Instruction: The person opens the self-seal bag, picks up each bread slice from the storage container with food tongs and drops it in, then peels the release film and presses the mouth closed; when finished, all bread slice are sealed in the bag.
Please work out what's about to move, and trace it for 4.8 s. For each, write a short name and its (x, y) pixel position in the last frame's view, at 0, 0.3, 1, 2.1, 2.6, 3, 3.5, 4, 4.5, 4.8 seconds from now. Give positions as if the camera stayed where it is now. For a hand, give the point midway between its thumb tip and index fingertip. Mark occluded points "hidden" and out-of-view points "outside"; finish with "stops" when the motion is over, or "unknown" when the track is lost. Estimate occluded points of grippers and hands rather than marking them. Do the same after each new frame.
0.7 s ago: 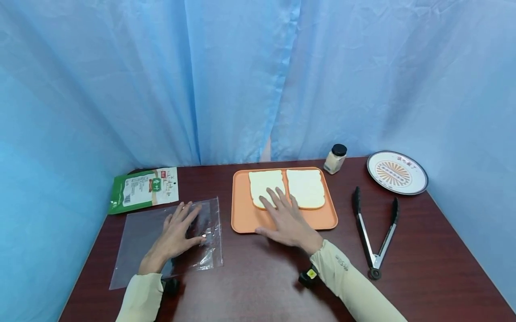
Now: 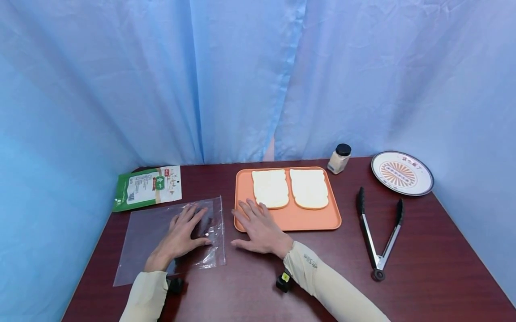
left hand: (213, 222) (214, 222) (215, 226) (214, 225) (213, 224) (212, 222) (211, 221) (207, 218) stops
right hand: (237, 224) (229, 225) (221, 226) unknown

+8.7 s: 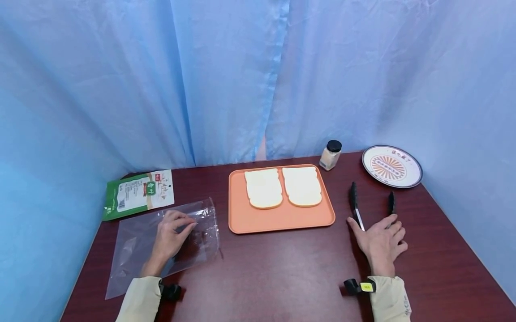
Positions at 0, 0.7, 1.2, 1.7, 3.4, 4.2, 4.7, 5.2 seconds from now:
metal food tongs with black tips: (373, 231) (374, 229) (375, 225) (368, 224) (322, 232) (319, 232) (321, 230) (326, 230)
right hand: (377, 215) (377, 217) (377, 212) (369, 212) (323, 222) (319, 221) (320, 221) (325, 221)

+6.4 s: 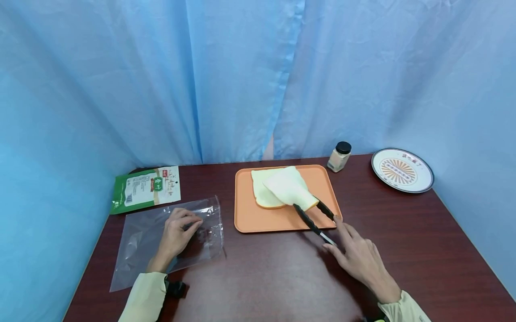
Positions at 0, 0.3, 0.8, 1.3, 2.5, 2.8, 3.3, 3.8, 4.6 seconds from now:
clear plastic self-seal bag: (169, 241) (168, 242) (169, 242) (170, 241) (174, 241) (176, 241) (177, 241) (178, 243) (179, 247)
metal food tongs with black tips: (335, 235) (327, 242) (314, 245) (303, 242) (279, 237) (273, 236) (265, 234) (258, 233) (252, 233)
white bread slice: (290, 188) (271, 204) (250, 224) (237, 229) (216, 236) (209, 236) (203, 236) (197, 238) (193, 239)
right hand: (332, 229) (321, 235) (306, 243) (297, 242) (274, 236) (267, 235) (260, 235) (253, 234) (247, 235)

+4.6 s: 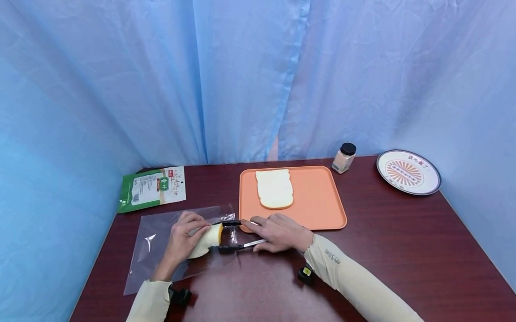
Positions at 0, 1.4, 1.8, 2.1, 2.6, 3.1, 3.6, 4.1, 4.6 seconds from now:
metal food tongs with black tips: (256, 233) (249, 233) (248, 234) (247, 233) (243, 234) (237, 235) (236, 236) (236, 234) (248, 233)
white bread slice: (198, 238) (192, 238) (190, 239) (187, 240) (183, 242) stops
right hand: (251, 235) (244, 234) (243, 233) (242, 234) (238, 236) (234, 236) (232, 237) (232, 234) (244, 233)

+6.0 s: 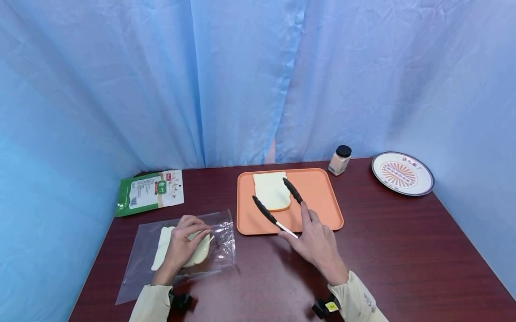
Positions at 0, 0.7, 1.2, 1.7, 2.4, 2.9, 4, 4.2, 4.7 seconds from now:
metal food tongs with black tips: (297, 224) (293, 228) (286, 232) (284, 232) (289, 233) (295, 234) (308, 233) (310, 234) (313, 245)
white bread slice: (272, 191) (272, 191) (272, 191) (272, 191) (272, 189) (273, 187) (265, 188) (262, 193) (257, 210)
right hand: (294, 216) (292, 225) (285, 229) (283, 230) (289, 228) (293, 228) (305, 228) (307, 230) (309, 242)

